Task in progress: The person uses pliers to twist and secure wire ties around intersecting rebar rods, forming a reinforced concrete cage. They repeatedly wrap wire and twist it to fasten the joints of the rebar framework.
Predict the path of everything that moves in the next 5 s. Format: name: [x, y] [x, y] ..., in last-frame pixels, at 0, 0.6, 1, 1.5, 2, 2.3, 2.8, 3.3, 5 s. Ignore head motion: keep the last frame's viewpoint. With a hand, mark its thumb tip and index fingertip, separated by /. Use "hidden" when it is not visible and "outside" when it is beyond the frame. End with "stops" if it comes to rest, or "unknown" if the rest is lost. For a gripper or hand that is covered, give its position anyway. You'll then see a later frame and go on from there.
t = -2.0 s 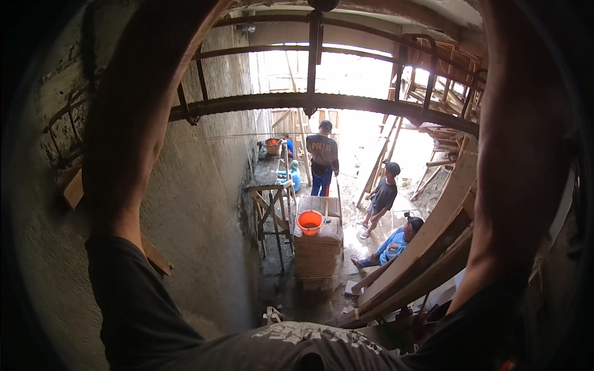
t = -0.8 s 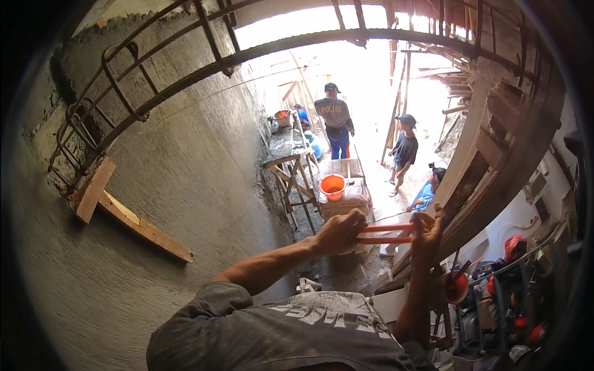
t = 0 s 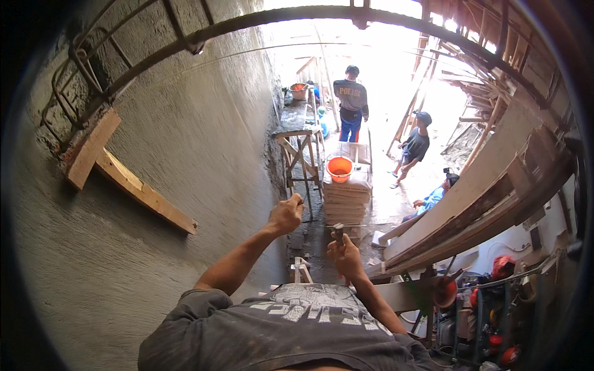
orange-handled pliers: [340, 237] [331, 245] [355, 241] [344, 254] [350, 257] [353, 255] [345, 248] [371, 180] [358, 112]
left hand: [302, 205]/[300, 204] [316, 242]/[313, 239] [286, 119]/[306, 126] [279, 12]/[337, 7] outside/[333, 19] outside/[335, 32] outside/[298, 25] outside/[318, 33] outside
right hand: [333, 246]/[333, 237] [329, 249]/[327, 238] [350, 240]/[350, 237] [341, 254]/[342, 254] [348, 258]/[348, 257] [349, 255]/[349, 254] [342, 250]/[343, 250] [360, 174]/[358, 176] [375, 45]/[368, 39]

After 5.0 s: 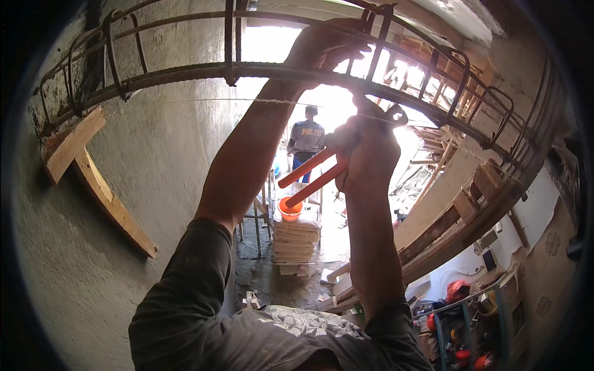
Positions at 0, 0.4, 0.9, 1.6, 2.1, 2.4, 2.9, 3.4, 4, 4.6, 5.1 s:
orange-handled pliers: [336, 156] [336, 166] [362, 123] [361, 121] [359, 123] [358, 123] [359, 122] [354, 124] [355, 127] hidden hidden
thin dark tie wire: hidden hidden hidden hidden hidden hidden [303, 61] [333, 50] hidden hidden hidden
left hand: [348, 42]/[361, 27] [338, 87]/[340, 82] [327, 131]/[328, 124] [276, 97]/[320, 90] [291, 94]/[322, 90] [292, 88]/[323, 86] [313, 77]/[325, 79] [339, 64]/[326, 56] [331, 75]/[330, 62] [328, 93]/[328, 92] [321, 100]/[322, 94]
right hand: [358, 105]/[352, 99] [344, 139]/[348, 130] [353, 119]/[354, 120] [349, 117]/[347, 109] [344, 119]/[342, 120] [343, 120]/[340, 117] [345, 116]/[339, 110] [339, 114]/[338, 109] [338, 117]/[340, 111] [342, 121]/[338, 111] [332, 104]/[330, 94]

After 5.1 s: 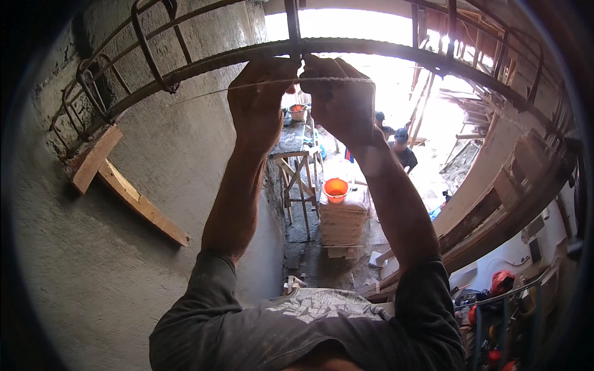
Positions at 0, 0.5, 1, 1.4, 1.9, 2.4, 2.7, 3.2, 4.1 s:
orange-handled pliers: hidden [314, 93] [329, 200] [335, 254] [299, 86] [286, 81] [283, 78] [269, 62] [295, 76]
thin dark tie wire: hidden [297, 63] [269, 63] [297, 83] [297, 83] [295, 88] [292, 90] [276, 73] hidden
left hand: [291, 76]/[293, 69] [282, 77]/[308, 55] [304, 61]/[287, 65] [287, 121]/[270, 103] [256, 19]/[252, 33] [275, 46]/[280, 39] [293, 43]/[289, 39] [302, 23]/[279, 36] [293, 23]/[277, 37]
right hand: [313, 76]/[306, 66] [302, 86]/[305, 76] [310, 165]/[310, 175] [324, 248]/[318, 243] [298, 104]/[299, 78] [292, 93]/[293, 56] [293, 87]/[289, 61] [268, 58]/[270, 41] [292, 94]/[306, 57]

